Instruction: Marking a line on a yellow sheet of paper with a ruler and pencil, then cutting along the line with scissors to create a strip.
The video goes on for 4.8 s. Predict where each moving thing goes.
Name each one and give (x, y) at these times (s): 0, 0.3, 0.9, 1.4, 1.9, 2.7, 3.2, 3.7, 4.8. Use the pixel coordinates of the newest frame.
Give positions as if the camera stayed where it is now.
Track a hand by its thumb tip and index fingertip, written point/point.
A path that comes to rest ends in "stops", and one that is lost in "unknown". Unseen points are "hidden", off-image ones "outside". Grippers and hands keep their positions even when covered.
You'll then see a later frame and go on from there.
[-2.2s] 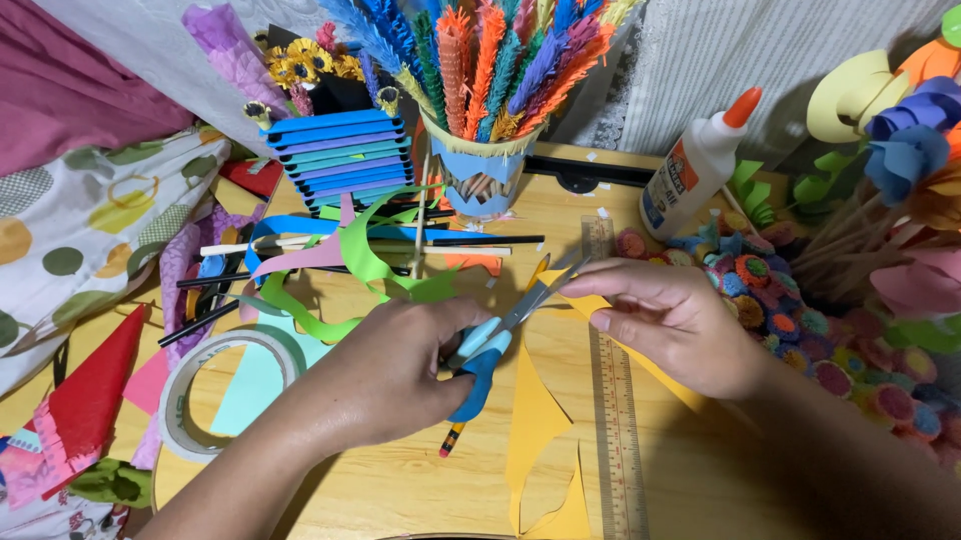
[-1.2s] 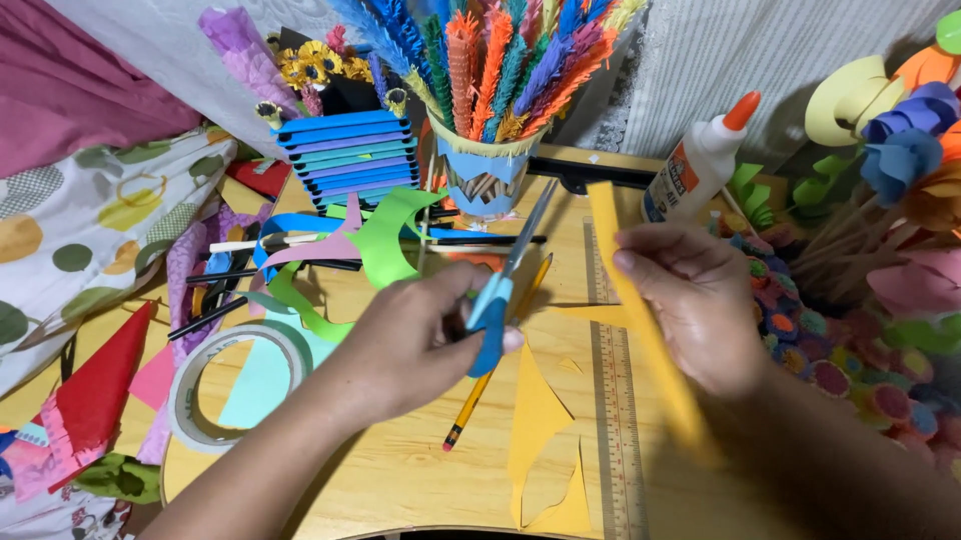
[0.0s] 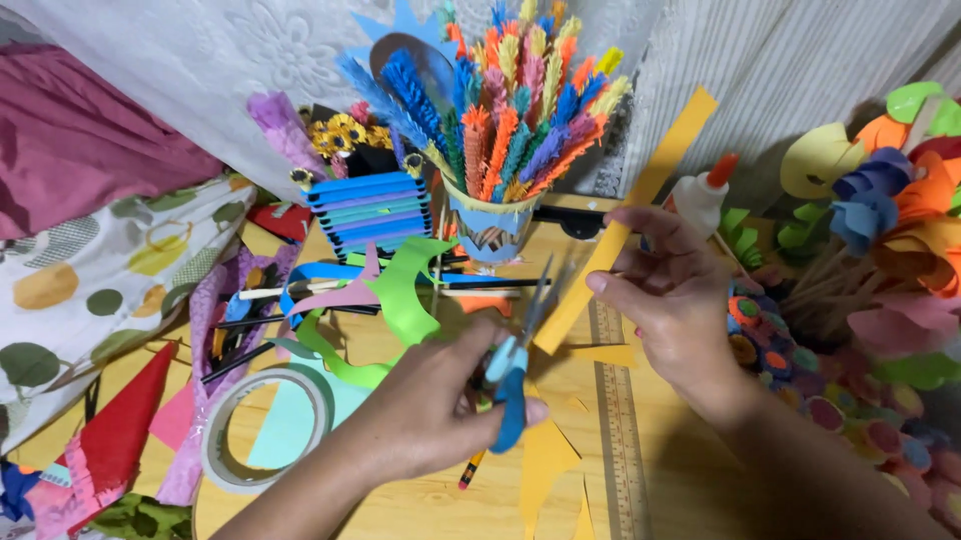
blue-handled scissors: (517, 357) (519, 360) (529, 367) (528, 369) (528, 368) (528, 371) (529, 374) (530, 375) (535, 379)
long yellow paper strip: (625, 222) (674, 178) (666, 184) (657, 190) (653, 192) (653, 191) (652, 192) (641, 200) (635, 203)
left hand: (541, 407)/(505, 377) (503, 416)/(500, 389) (513, 414)/(519, 392) (514, 417)/(523, 391) (516, 417)/(522, 393) (516, 414)/(525, 401) (514, 413)/(525, 406) (519, 415)/(520, 409) (526, 419)/(525, 410)
right hand: (591, 279)/(619, 221) (626, 261)/(675, 171) (608, 284)/(660, 183) (608, 284)/(656, 185) (609, 283)/(650, 186) (608, 283)/(649, 187) (607, 282)/(649, 183) (597, 294)/(635, 195) (590, 299)/(634, 198)

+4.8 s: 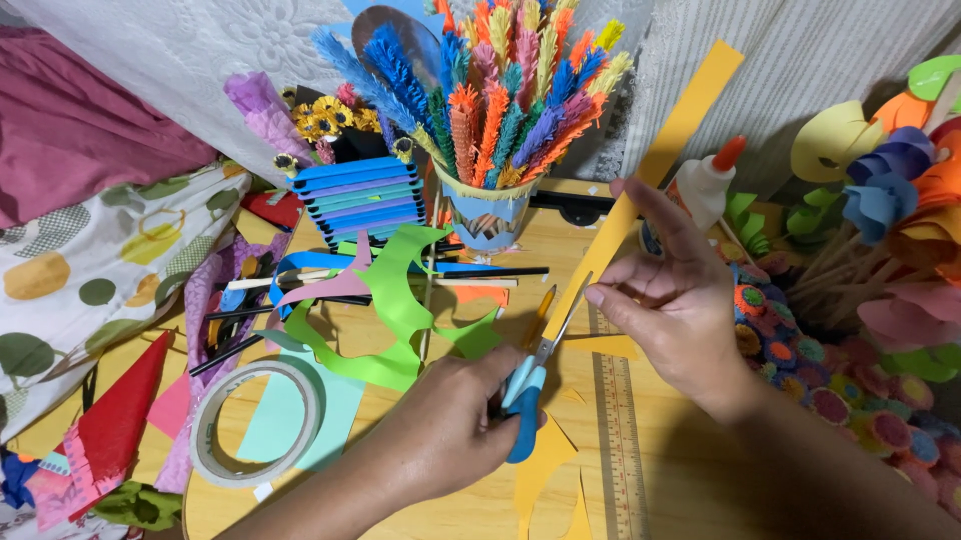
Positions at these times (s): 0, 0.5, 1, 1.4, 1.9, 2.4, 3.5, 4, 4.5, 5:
long yellow paper strip: (637, 189) (612, 208) (614, 207) (608, 228) (591, 244) (594, 243) (584, 258) (585, 260) (573, 283) (572, 288)
left hand: (522, 415)/(520, 406) (536, 414)/(548, 374) (533, 414)/(519, 407) (534, 415)/(515, 408) (537, 416)/(544, 373) (542, 417)/(538, 395) (557, 419)/(547, 389) (538, 421)/(553, 399) (557, 421)/(553, 377) (556, 420)/(551, 394)
right hand: (589, 291)/(636, 184) (568, 316)/(605, 211) (569, 311)/(587, 235) (586, 295)/(614, 202) (573, 309)/(593, 217) (574, 309)/(597, 218) (573, 308)/(575, 270) (575, 307)/(610, 331) (580, 305)/(607, 331) (577, 308)/(619, 331)

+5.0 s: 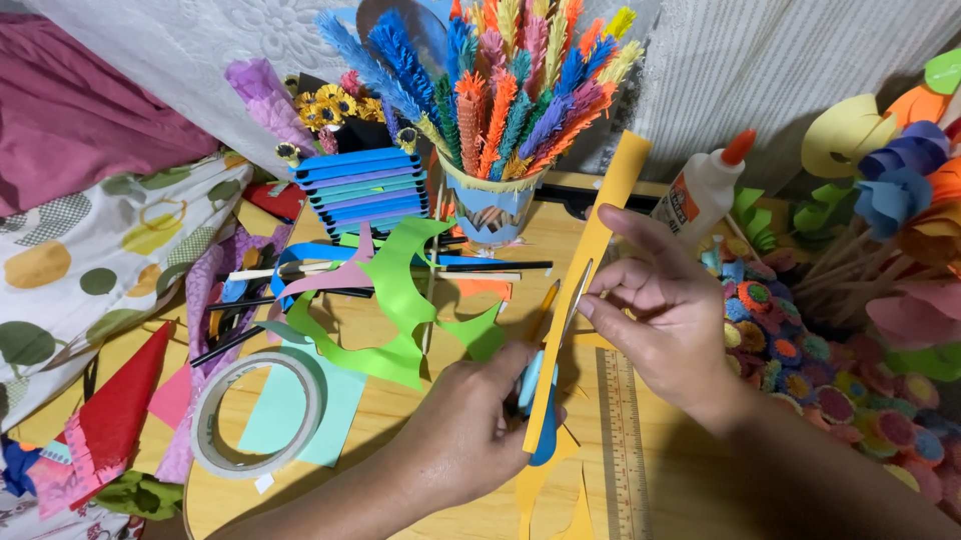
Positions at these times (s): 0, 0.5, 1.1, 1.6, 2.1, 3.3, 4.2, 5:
long yellow paper strip: (577, 282) (578, 285) (563, 306) (563, 309) (566, 317) (565, 329) (556, 336) (553, 342)
right hand: (582, 302)/(624, 326) (595, 283)/(616, 310) (579, 307)/(585, 262) (580, 307)/(598, 244) (597, 285)/(610, 307) (592, 295)/(609, 313) (576, 312)/(615, 229) (586, 291)/(583, 301)

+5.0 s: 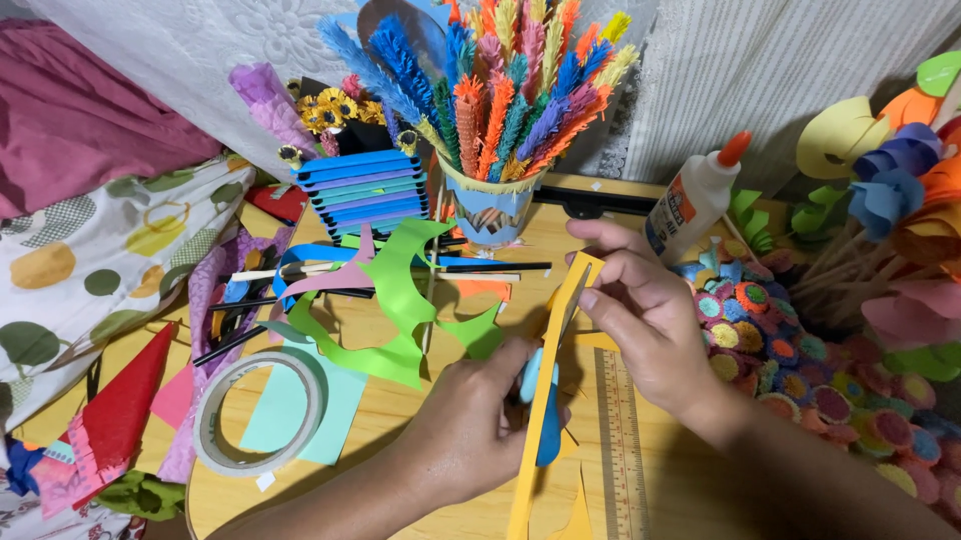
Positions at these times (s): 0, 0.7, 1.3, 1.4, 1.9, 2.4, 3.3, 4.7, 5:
blue-handled scissors: (544, 370) (543, 371) (546, 360) (546, 356) (546, 343) (517, 313) (480, 288) (527, 299) (535, 317)
long yellow paper strip: (551, 342) (554, 342) (553, 333) (552, 332) (571, 266) (567, 275) (529, 337) (706, 360) (737, 353)
narrow yellow paper offcut strip: hidden hidden hidden hidden hidden (398, 344) (381, 385) stops
left hand: (565, 412)/(552, 376) (562, 408)/(555, 384) (558, 396)/(548, 379) (561, 390)/(555, 370) (564, 375)/(561, 363) (512, 293)/(552, 335) (510, 322)/(493, 282) (553, 338)/(538, 299) (520, 360)/(523, 335)
right hand: (584, 291)/(580, 301) (583, 290)/(583, 301) (581, 279)/(575, 300) (578, 282)/(575, 302) (572, 272)/(570, 299) (582, 255)/(583, 260) (542, 354)/(543, 339) (570, 287)/(563, 276) (597, 273)/(593, 261)

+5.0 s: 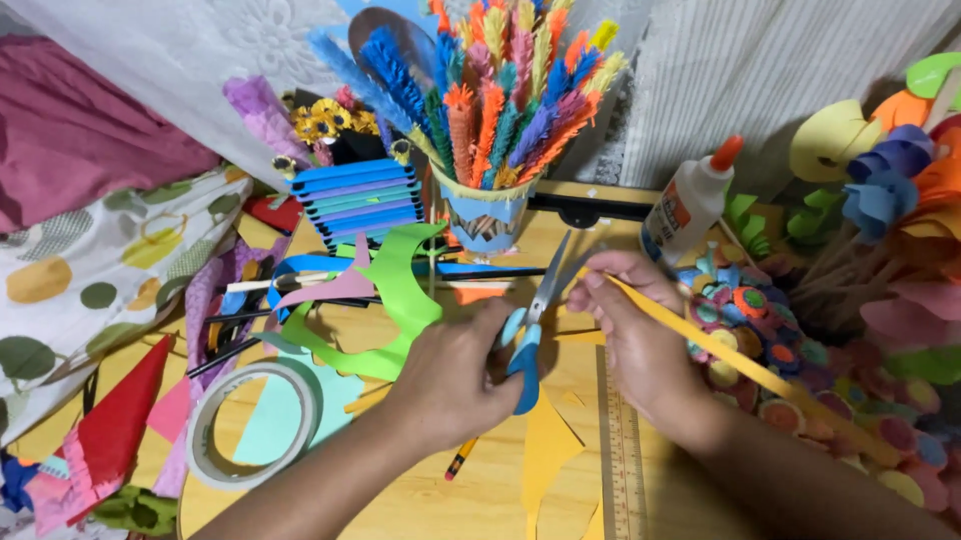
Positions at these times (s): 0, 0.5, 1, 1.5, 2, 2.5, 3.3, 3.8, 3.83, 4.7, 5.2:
blue-handled scissors: (530, 326) (539, 341) (540, 344) stops
long yellow paper strip: (736, 360) (737, 347) (740, 345) (742, 347) (741, 344) stops
left hand: (515, 369)/(518, 344) (533, 389)/(536, 350) (532, 395)/(535, 359) (528, 393)/(536, 372) (536, 397)/(538, 376) (537, 395)/(539, 375) (541, 399)/(539, 380) (534, 400)/(538, 376) (533, 399)/(536, 377) (523, 394)/(532, 377) (526, 395)/(533, 379)
right hand: (593, 280)/(588, 267) (591, 301)/(599, 283) (588, 304)/(595, 288) stops

